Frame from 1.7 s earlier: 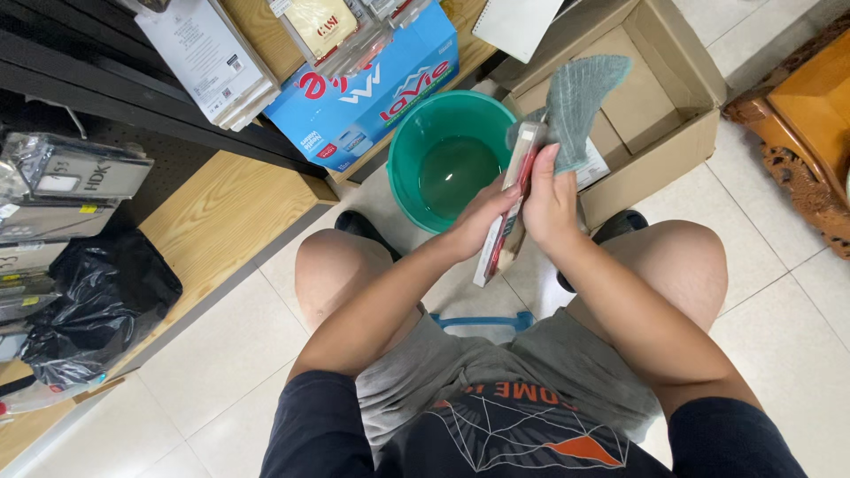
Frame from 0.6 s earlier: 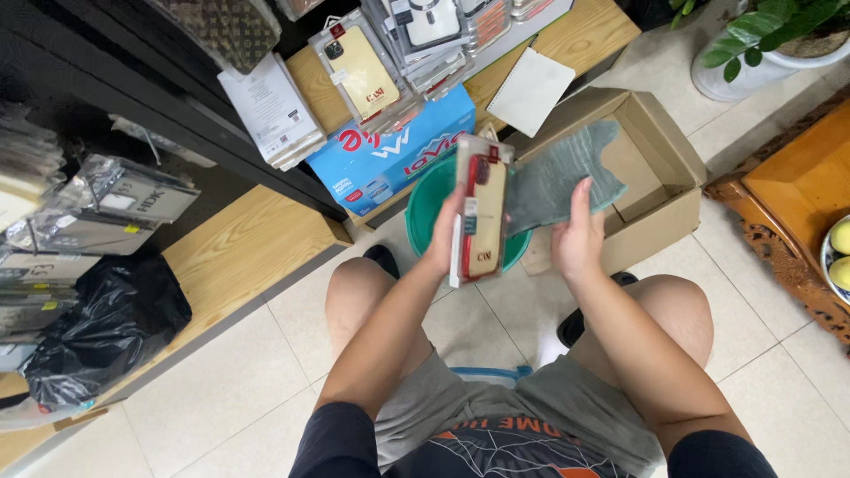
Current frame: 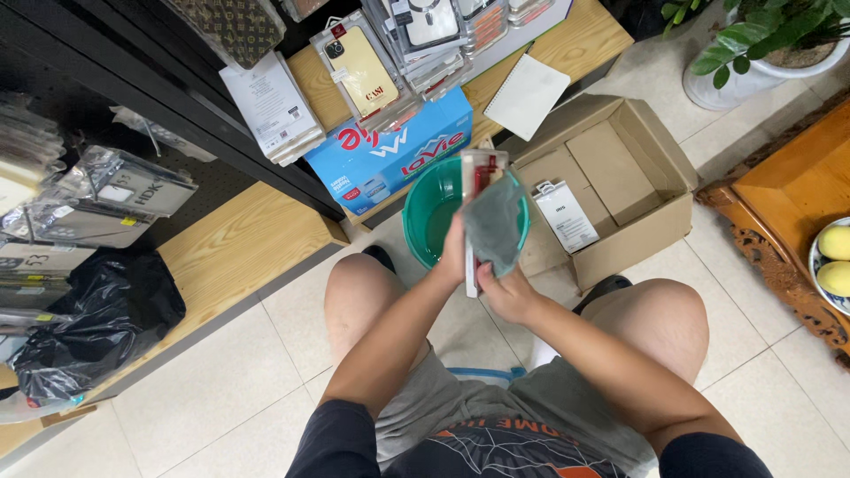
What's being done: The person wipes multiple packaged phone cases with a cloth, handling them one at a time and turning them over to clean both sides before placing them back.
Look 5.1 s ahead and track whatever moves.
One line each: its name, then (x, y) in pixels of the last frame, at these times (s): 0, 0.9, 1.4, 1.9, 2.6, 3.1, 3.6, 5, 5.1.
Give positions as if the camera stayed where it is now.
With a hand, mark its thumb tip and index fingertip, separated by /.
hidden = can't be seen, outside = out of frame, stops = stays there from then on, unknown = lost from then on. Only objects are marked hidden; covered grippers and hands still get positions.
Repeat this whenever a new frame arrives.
packaged cream and red phone case: (475, 219) (490, 221) (475, 208) (446, 191) (434, 185) (448, 193) (520, 250) (527, 243) (520, 240)
gray-green cloth: (495, 223) (564, 188) (526, 207) (542, 201) (503, 228) (529, 231) (579, 175) (589, 168) (582, 171)
left hand: (484, 193)/(504, 192) (476, 199)/(478, 190) (462, 191)/(461, 179) (422, 171)/(428, 162) (415, 167)/(416, 157) (405, 176)/(469, 163) (537, 240)/(543, 219) (510, 217)/(505, 194) (506, 215)/(500, 194)
right hand: (492, 256)/(471, 238) (580, 191)/(573, 172) (520, 220)/(504, 204) (576, 198)/(543, 177) (513, 238)/(494, 222) (532, 210)/(520, 215) (568, 202)/(568, 179) (590, 200)/(580, 173) (584, 201)/(571, 174)

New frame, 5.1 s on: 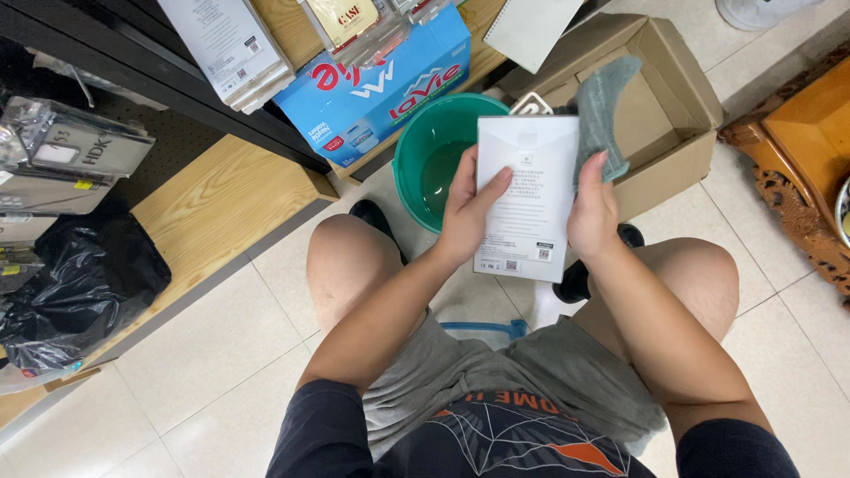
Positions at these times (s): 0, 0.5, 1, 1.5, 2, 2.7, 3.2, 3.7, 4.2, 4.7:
packaged cream and red phone case: (525, 198) (393, 120) (501, 186) (434, 130) (482, 159) (458, 150) (406, 135) (522, 209) (425, 135) (511, 189)
gray-green cloth: (602, 113) (503, 181) (605, 130) (514, 177) (593, 132) (474, 197) (529, 173) (563, 147) (459, 216) (607, 121)
left hand: (509, 169)/(501, 143) (363, 113)/(344, 95) (479, 160)/(477, 123) (379, 114)/(409, 98) (442, 157)/(487, 148) (433, 131)/(485, 133) (357, 123)/(416, 100) (536, 198)/(544, 160) (390, 130)/(436, 115) (481, 159)/(508, 148)
right hand: (603, 151)/(587, 116) (525, 188)/(488, 172) (621, 146)/(611, 104) (518, 209)/(499, 183) (623, 149)/(613, 111) (476, 235)/(477, 175) (580, 185)/(526, 142) (552, 192)/(529, 160) (485, 251)/(451, 238) (614, 154)/(608, 117)

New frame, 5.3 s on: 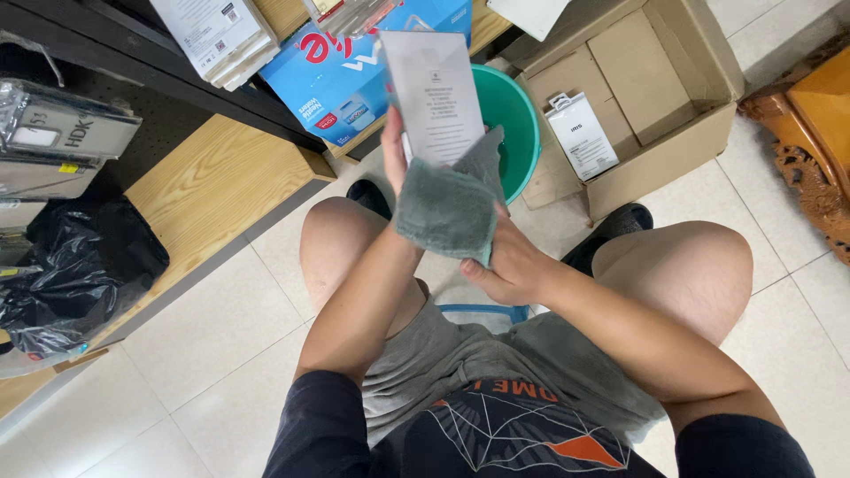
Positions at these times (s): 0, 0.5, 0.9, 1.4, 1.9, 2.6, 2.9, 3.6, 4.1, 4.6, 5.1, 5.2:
packaged cream and red phone case: (437, 119) (447, 135) (504, 182) (373, 116) (527, 191) (405, 123) (427, 130) (504, 202) (386, 129) (526, 188) (556, 199) (542, 193)
gray-green cloth: (452, 203) (604, 117) (567, 122) (452, 198) (609, 99) (444, 214) (563, 150) (581, 137) (454, 219) (638, 114) (636, 145) (594, 167)
left hand: (395, 113)/(428, 98) (382, 123)/(461, 99) (492, 172)/(519, 166) (321, 118)/(372, 76) (526, 185)/(544, 155) (354, 106)/(407, 81) (363, 122)/(427, 89) (499, 201)/(529, 201) (359, 123)/(398, 103) (515, 261)/(528, 145) (553, 279)/(573, 167) (543, 251)/(554, 141)
right hand: (462, 258)/(435, 231) (655, 119)/(631, 75) (524, 174)/(517, 127) (457, 245)/(434, 222) (586, 142)/(580, 102) (471, 266)/(444, 246) (618, 140)/(568, 108) (550, 176)/(516, 143) (465, 271)/(441, 243) (661, 156)/(650, 103) (575, 203)/(562, 193) (569, 219)/(532, 157)

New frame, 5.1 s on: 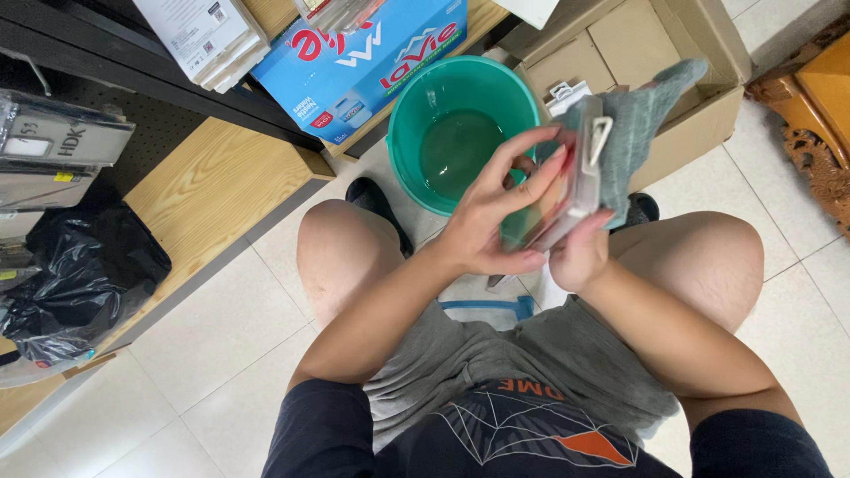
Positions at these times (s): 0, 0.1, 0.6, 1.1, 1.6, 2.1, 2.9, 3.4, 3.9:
packaged cream and red phone case: (555, 193) (541, 186) (368, 112) (440, 118) (452, 134) (433, 148) (408, 118) (438, 127) (442, 142)
gray-green cloth: (637, 133) (594, 157) (458, 196) (561, 126) (572, 121) (572, 139) (584, 114) (564, 134) (574, 112)
left hand: (554, 275)/(572, 159) (543, 247)/(552, 132) (315, 98)/(357, 69) (434, 132)/(412, 90) (491, 185)/(475, 140) (462, 162)/(450, 120) (337, 125)/(382, 62) (359, 121)/(422, 74) (473, 199)/(435, 134)
right hand: (576, 195)/(562, 184) (569, 213)/(530, 149) (493, 254)/(453, 239) (585, 153)/(535, 115) (517, 179)/(538, 124) (520, 157)/(543, 120) (586, 132)/(587, 98) (528, 201)/(555, 126) (521, 224)/(552, 124)

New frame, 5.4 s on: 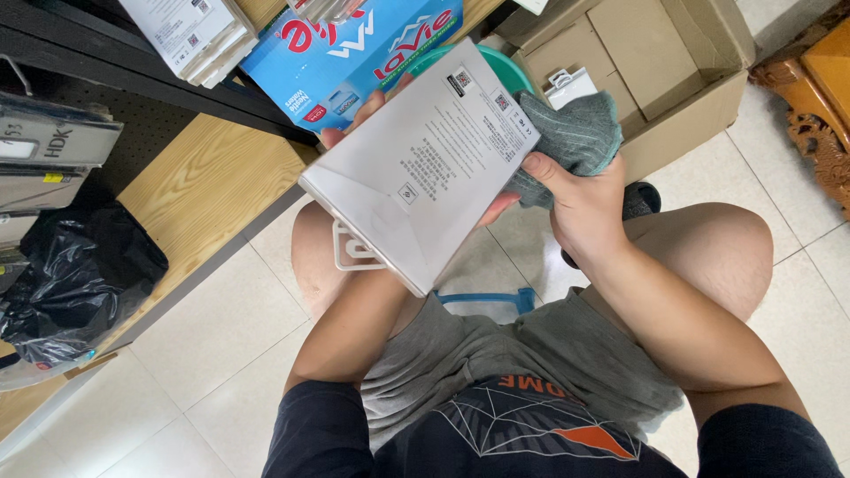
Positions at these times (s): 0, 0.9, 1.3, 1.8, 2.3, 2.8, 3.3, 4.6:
packaged cream and red phone case: (422, 163) (517, 188) (514, 195) (509, 173) (486, 137) (513, 152) (491, 156) (478, 117)
gray-green cloth: (571, 137) (585, 93) (580, 101) (575, 104) (586, 141) (612, 107) (584, 95) (613, 113)
left hand: (506, 198)/(411, 173) (514, 266)/(517, 126) (510, 268)/(525, 133) (522, 245)/(505, 115) (518, 199)/(460, 82) (512, 181)/(503, 140) (504, 168)/(542, 138) (476, 143)/(466, 93)
right hand: (519, 146)/(543, 114) (625, 218)/(576, 90) (554, 284)/(545, 136) (533, 214)/(552, 138) (542, 174)/(558, 178) (574, 129)/(588, 127) (483, 236)/(549, 112) (667, 119)/(657, 82)

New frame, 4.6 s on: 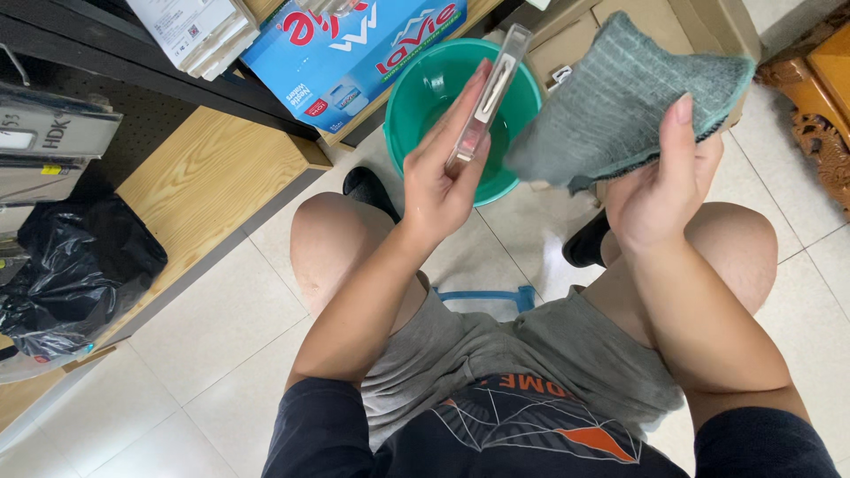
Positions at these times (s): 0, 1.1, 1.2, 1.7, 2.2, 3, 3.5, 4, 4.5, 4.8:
packaged cream and red phone case: (486, 106) (512, 145) (507, 139) (507, 157) (486, 157) (487, 237) (475, 190) (509, 144) (472, 141) (462, 139)
gray-green cloth: (624, 104) (622, 107) (639, 103) (553, 107) (677, 94) (519, 126) (564, 129) (554, 91) (549, 119) (560, 126)
left hand: (483, 133)/(475, 82) (512, 163)/(515, 124) (515, 161)/(522, 115) (505, 166)/(513, 127) (481, 124)/(476, 95) (508, 179)/(495, 188) (482, 142)/(473, 144) (509, 158)/(509, 120) (517, 161)/(514, 116) (507, 150)/(516, 109)
right hand: (680, 109)/(670, 72) (559, 132)/(577, 129) (579, 117)/(598, 127) (513, 172)/(530, 173) (755, 69)/(734, 47) (534, 263)/(520, 172) (525, 184)/(538, 157) (513, 194)/(545, 174) (511, 178)/(543, 196) (506, 164)/(545, 194)

